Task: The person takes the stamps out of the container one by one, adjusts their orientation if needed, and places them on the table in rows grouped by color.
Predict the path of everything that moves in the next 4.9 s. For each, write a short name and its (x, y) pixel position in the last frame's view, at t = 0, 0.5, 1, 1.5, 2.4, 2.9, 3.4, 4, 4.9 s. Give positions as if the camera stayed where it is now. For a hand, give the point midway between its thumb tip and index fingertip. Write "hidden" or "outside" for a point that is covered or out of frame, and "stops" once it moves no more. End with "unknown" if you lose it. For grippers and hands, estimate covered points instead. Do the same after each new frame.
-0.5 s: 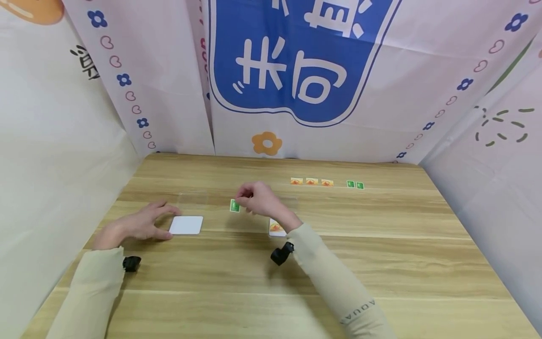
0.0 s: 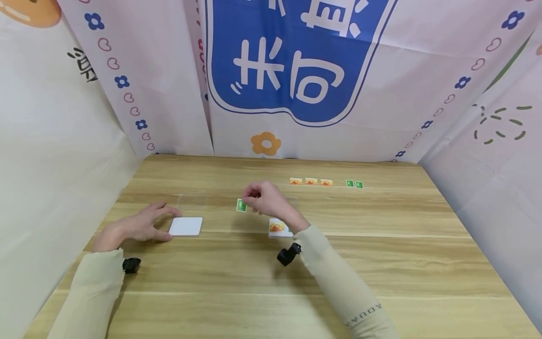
green stamp: (241, 204) (255, 201) (262, 199) (269, 201) (283, 197) (294, 196) (304, 193) (317, 191) (336, 184)
right hand: (236, 201) (248, 197) (256, 195) (262, 196) (276, 193) (286, 191) (296, 188) (309, 185) (328, 179)

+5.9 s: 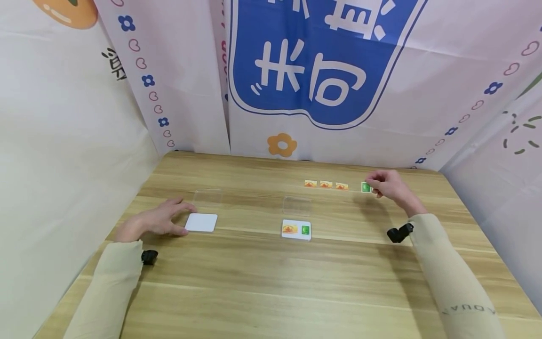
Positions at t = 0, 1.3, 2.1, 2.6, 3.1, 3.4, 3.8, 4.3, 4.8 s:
green stamp: (366, 187) (376, 186) (380, 188) (382, 192) stops
right hand: (358, 182) (368, 181) (373, 183) (375, 186) stops

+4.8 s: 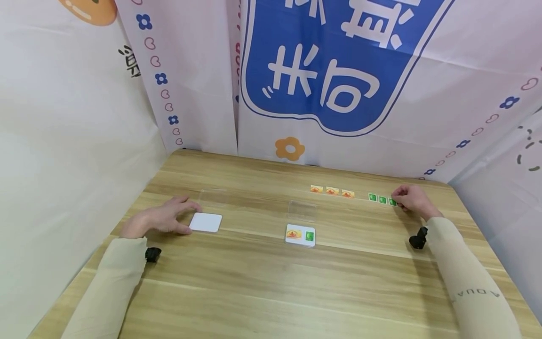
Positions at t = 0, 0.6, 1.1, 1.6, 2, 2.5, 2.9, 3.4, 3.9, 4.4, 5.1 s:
left hand: (191, 221) (190, 222) (191, 222) (192, 222) (191, 221) (190, 213) (194, 206) (203, 203) (214, 200) (220, 202) (237, 207)
right hand: (385, 197) (385, 196) (387, 192) (387, 191) (385, 190) (377, 187) (373, 187) (362, 190) (352, 192) (340, 195) (327, 205)

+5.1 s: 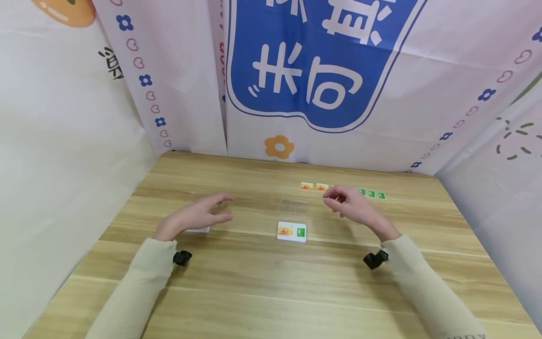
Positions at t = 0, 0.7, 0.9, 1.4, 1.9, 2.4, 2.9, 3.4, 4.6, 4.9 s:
left hand: (226, 207) (239, 208) (244, 208) (254, 213) (263, 218) (270, 226) (271, 228) stops
right hand: (316, 201) (300, 208) (298, 210) (292, 216) (286, 221) (284, 225) stops

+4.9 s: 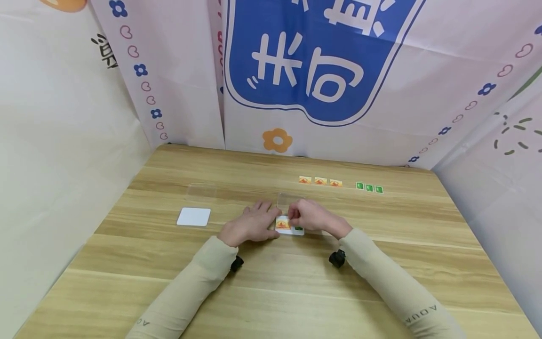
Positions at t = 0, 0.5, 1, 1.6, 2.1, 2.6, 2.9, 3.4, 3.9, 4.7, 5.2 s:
orange stamp: (283, 224) (283, 224) (283, 225) (286, 224) (287, 222) (289, 218) (290, 217) (291, 211) (291, 205) (290, 198) (289, 197)
right hand: (281, 223) (282, 221) (283, 220) (285, 219) (285, 218) (287, 215) (289, 213) (290, 207) (290, 202) (289, 194) (288, 194)

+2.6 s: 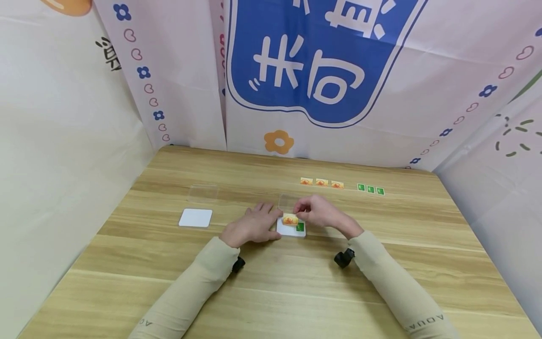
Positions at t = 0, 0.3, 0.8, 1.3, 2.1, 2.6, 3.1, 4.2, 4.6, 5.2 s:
orange stamp: (290, 219) (292, 218) (292, 212) (293, 206) (291, 199) (291, 198) (291, 194) (293, 186) (294, 186) (292, 181)
right hand: (288, 216) (290, 214) (291, 208) (292, 203) (290, 195) (289, 195) (289, 191) (291, 183) (292, 182) (290, 178)

